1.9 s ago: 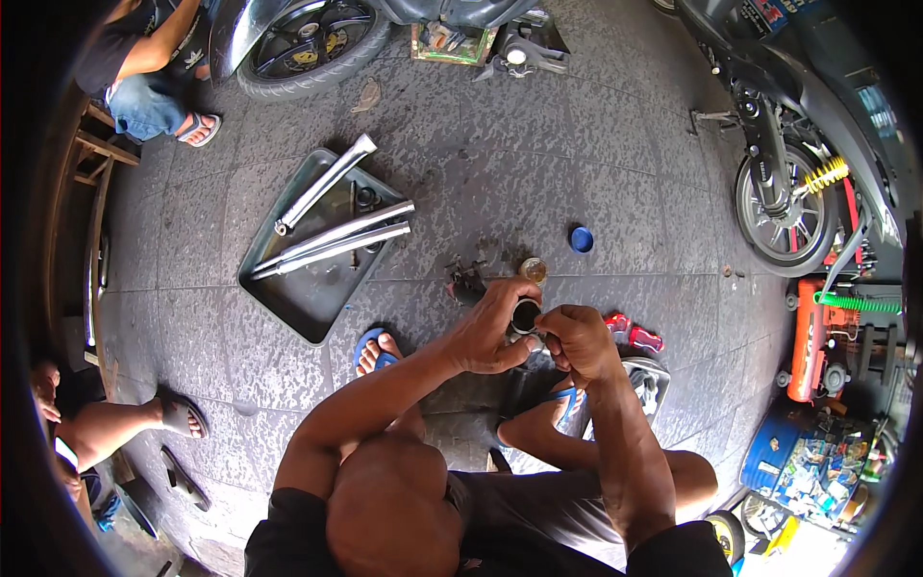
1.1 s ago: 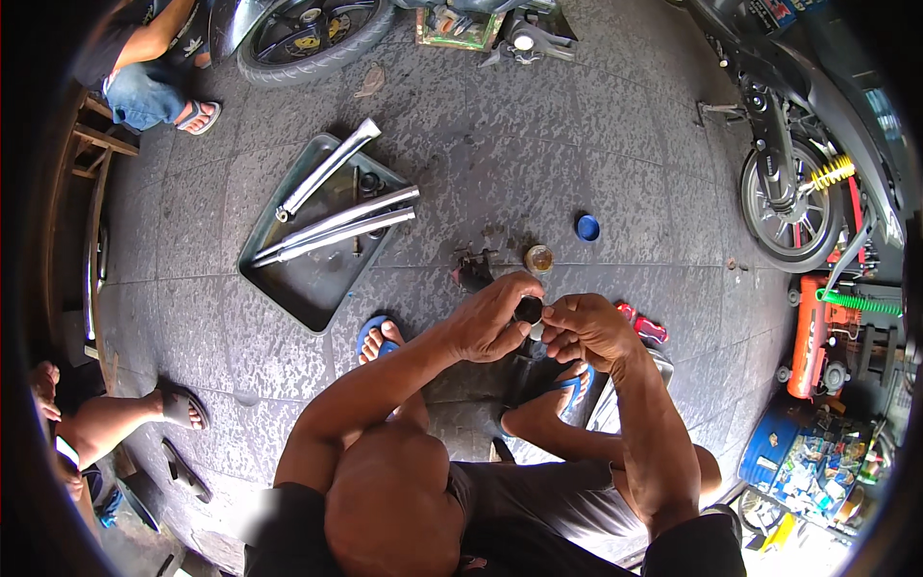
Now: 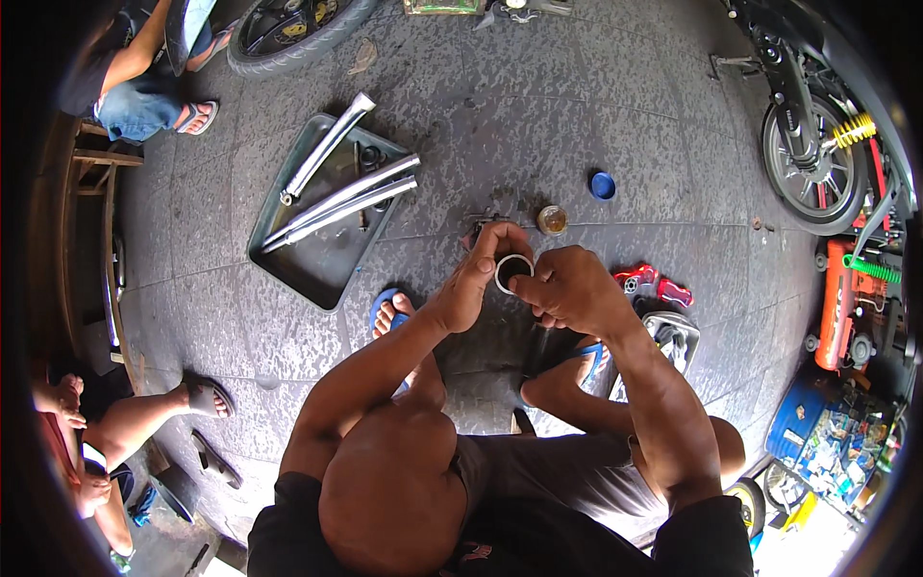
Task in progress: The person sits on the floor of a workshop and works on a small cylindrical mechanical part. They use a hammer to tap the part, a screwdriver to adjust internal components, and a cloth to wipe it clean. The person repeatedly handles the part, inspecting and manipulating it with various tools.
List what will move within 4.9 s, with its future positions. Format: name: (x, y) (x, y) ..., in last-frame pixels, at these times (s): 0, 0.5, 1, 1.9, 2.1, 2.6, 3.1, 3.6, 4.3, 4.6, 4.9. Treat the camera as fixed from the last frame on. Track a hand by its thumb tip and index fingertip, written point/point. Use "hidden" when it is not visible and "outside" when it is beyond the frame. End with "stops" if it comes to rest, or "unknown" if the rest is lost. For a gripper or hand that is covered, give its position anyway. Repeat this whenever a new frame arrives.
black fork outer tube: (506, 265) (500, 247) (488, 254) (482, 247) (481, 248) (482, 255) (480, 257) (480, 255) (501, 257) (499, 258) (506, 265)
thin wire retaining clip: (513, 274) (508, 252) hidden hidden hidden hidden hidden hidden hidden hidden hidden
left hand: (494, 259)/(525, 237) (506, 257)/(513, 229) (500, 266)/(503, 252) (489, 237)/(496, 229) (493, 252)/(491, 220) (512, 282)/(503, 232) (512, 287)/(504, 240) (515, 282)/(506, 238) (542, 287)/(540, 245) (541, 290)/(541, 245) (550, 292)/(549, 254)
right hand: (519, 285)/(538, 303) (520, 282)/(527, 274) (501, 312)/(509, 279) (502, 314)/(510, 281) (521, 337)/(529, 318) (546, 247)/(557, 221) (545, 239)/(553, 223) (557, 243)/(555, 231) (560, 314)/(538, 269) (565, 314)/(535, 272) (575, 298)/(544, 268)

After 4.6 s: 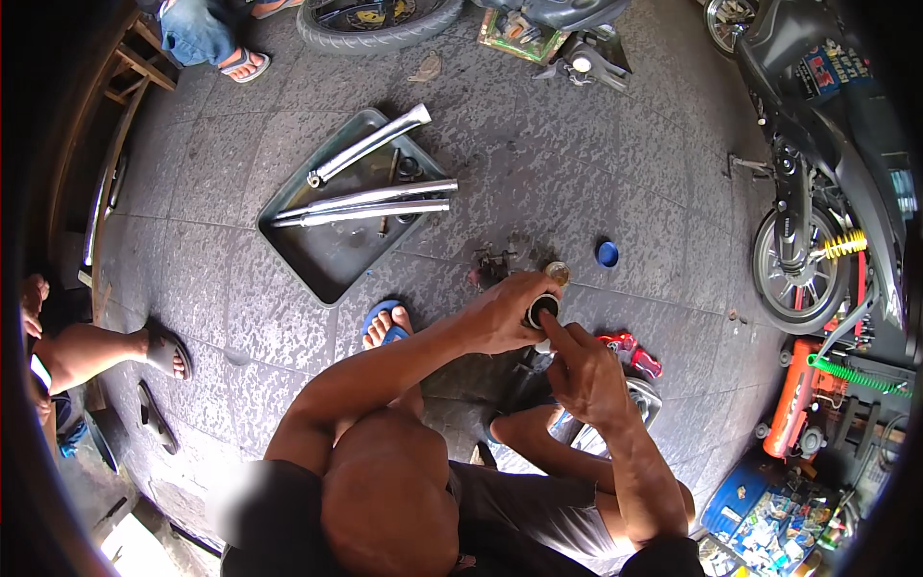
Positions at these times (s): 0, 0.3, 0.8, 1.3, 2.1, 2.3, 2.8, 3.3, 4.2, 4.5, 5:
black fork outer tube: (526, 299) (530, 306) (530, 302) (540, 298) (542, 292) (540, 293) (532, 296) (470, 311) (352, 261) stops
silver fork outer tube: (371, 143) (371, 143) (371, 143) (371, 143) (371, 143) (371, 143) (371, 143) (371, 143) (371, 143) (367, 153) (403, 186)
left hand: (545, 335)/(557, 296) (553, 339)/(561, 305) (549, 339)/(558, 303) (565, 329)/(563, 289) (564, 319)/(567, 282) (566, 321)/(569, 283) (573, 327)/(569, 283) (523, 354)/(534, 318) (404, 186)/(399, 164) (390, 149)/(387, 121) (454, 190)/(453, 172)
right hand: (567, 360)/(550, 319) (580, 349)/(561, 317) (548, 366)/(545, 325) (547, 365)/(547, 315) (585, 337)/(571, 299) (586, 333)/(576, 296) (568, 342)/(562, 309) (621, 332)/(624, 296) (549, 367)/(550, 353) (547, 353)/(551, 338) (546, 302)/(553, 281)

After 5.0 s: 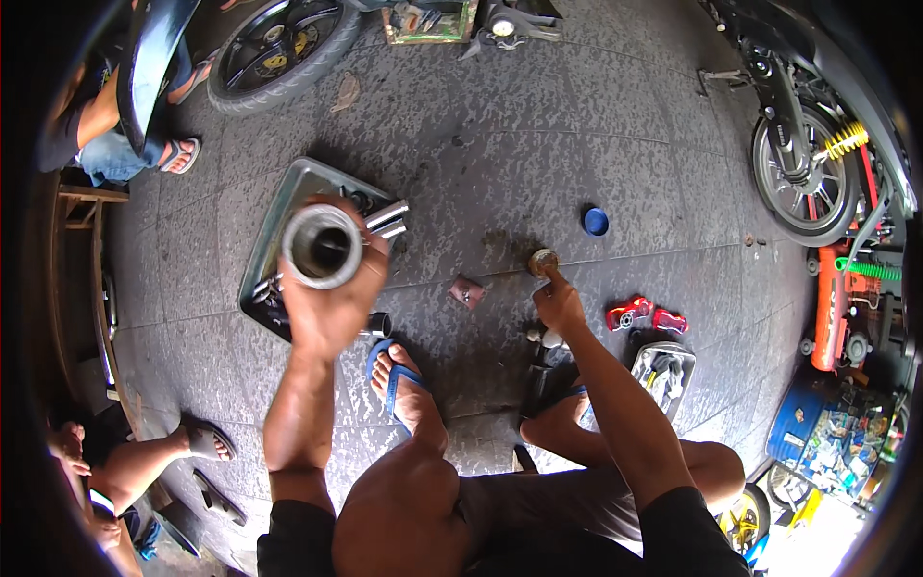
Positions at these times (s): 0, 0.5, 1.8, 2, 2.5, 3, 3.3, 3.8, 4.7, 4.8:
silver fork outer tube: (323, 257) (487, 296) (508, 311) (516, 309) (476, 307) (467, 304) (491, 302) (486, 308) (500, 303) (500, 305)
black rubber oil seal: hidden hidden hidden hidden hidden hidden hidden (647, 319) (517, 309) (515, 309)
left hand: (376, 240)/(364, 226) (508, 298)/(495, 283) (527, 316)/(520, 300) (535, 311)/(526, 297) (512, 316)/(494, 285) (501, 312)/(489, 286) (520, 315)/(502, 284) (519, 317)/(501, 288) (536, 320)/(520, 282) (538, 321)/(521, 282)
right hand: (543, 291)/(545, 266) (573, 294)/(560, 274) (554, 362)/(547, 327) (542, 361)/(539, 334) (629, 339)/(645, 325) (624, 333)/(637, 323) (646, 320)/(652, 317) (643, 324)/(654, 311) (535, 327)/(534, 288) (528, 329)/(526, 289)

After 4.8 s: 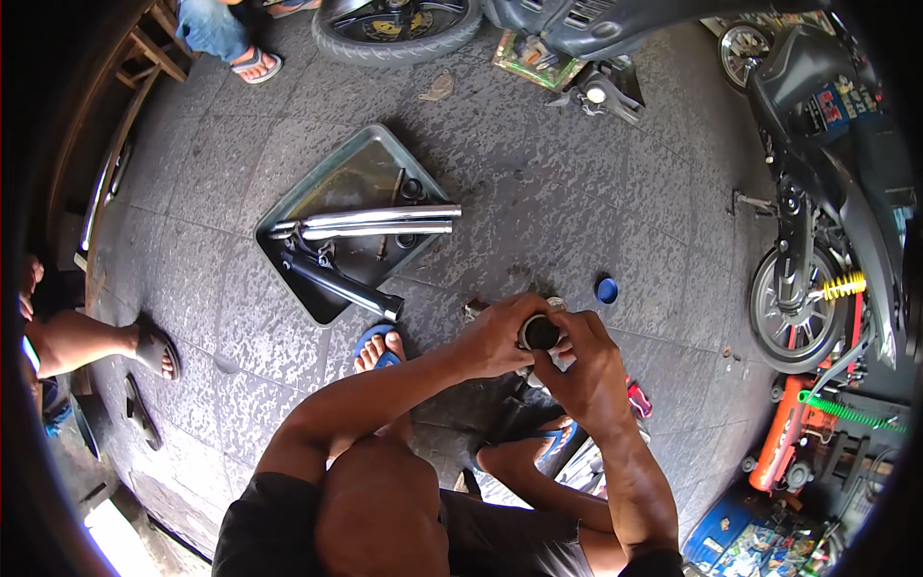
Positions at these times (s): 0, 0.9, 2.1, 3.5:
silver fork outer tube: (522, 327) (520, 326) (505, 318) (507, 328)
round metal bearing: hidden hidden (596, 382) (523, 334)
black rubber oil seal: (541, 333) (534, 334) (507, 316) hidden
left hand: (547, 353)/(547, 314) (530, 345)/(546, 312) (533, 330)/(526, 319) (549, 359)/(547, 321)
right hand: (545, 354)/(556, 319) (553, 332)/(549, 324) (590, 377)/(610, 378) (504, 400)/(524, 408)

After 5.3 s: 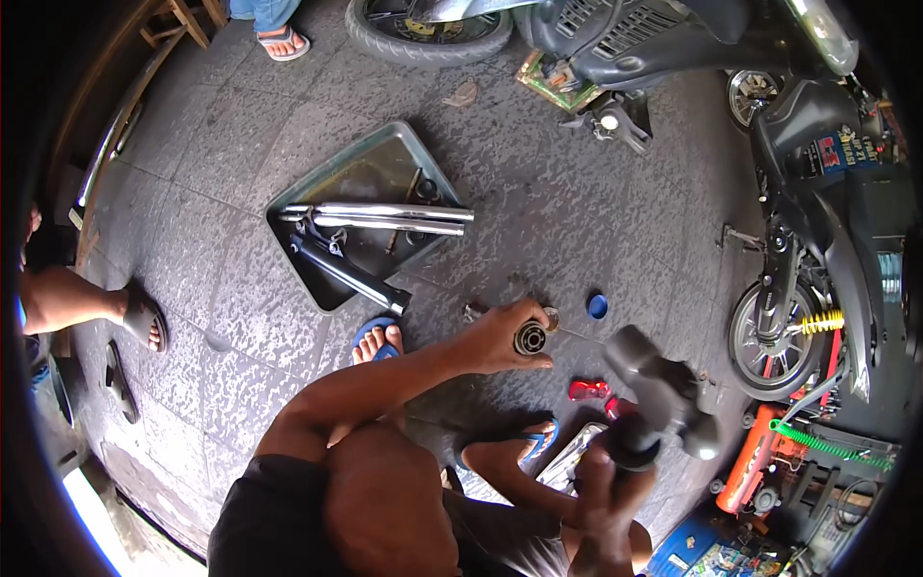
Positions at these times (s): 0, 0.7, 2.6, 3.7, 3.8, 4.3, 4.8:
silver fork outer tube: (515, 332) (511, 330) (553, 357) (462, 303) (476, 327) (479, 354) (476, 352)
ball-peen hammer: (646, 421) (582, 373) (501, 394) stops
black rubber oil seal: hidden hidden (567, 364) (469, 303) (487, 324) (493, 365) (494, 367)
left hand: (547, 367)/(542, 322) (545, 360)/(539, 317) (564, 387)/(577, 364) (497, 318)/(489, 298) (504, 337)/(499, 316) (495, 381)/(504, 350) (494, 381)/(504, 349)
right hand: (581, 435)/(588, 417) (557, 403)/(571, 396) (600, 406)/(594, 407) (543, 333)/(557, 320) (540, 328)/(552, 315) (458, 221)/(456, 195) (447, 203)/(452, 208)

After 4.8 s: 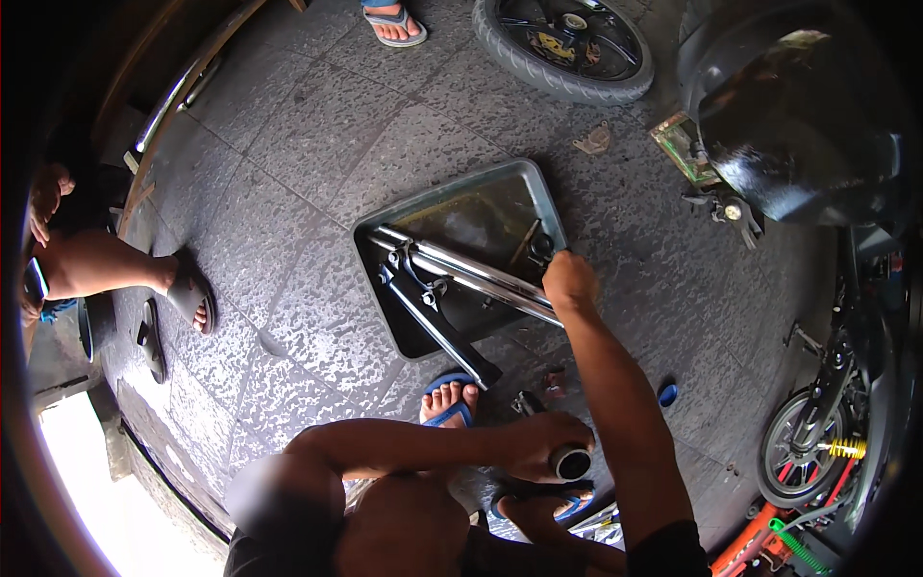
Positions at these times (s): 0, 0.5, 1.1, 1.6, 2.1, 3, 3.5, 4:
silver fork outer tube: (560, 446) (556, 441) (591, 420) (608, 435) stops
black rubber oil seal: (573, 464) (570, 458) (605, 429) (622, 450) (627, 457) (619, 450) (618, 455) (625, 450)
thin wire retaining clip: hidden hidden (666, 315) (629, 456) (629, 457) (620, 456) stops
left hand: (569, 477)/(587, 450) (571, 473)/(587, 445) (610, 462)/(620, 418) (614, 478)/(638, 428) (619, 470)/(638, 438) (613, 467)/(634, 431) (612, 461)/(637, 439) (621, 456)/(637, 439)
right hand: (556, 261)/(559, 265) (549, 265)/(553, 266) (648, 314)/(646, 316) (638, 461)/(632, 467) (635, 460)/(632, 468) (628, 457)/(618, 462) stops

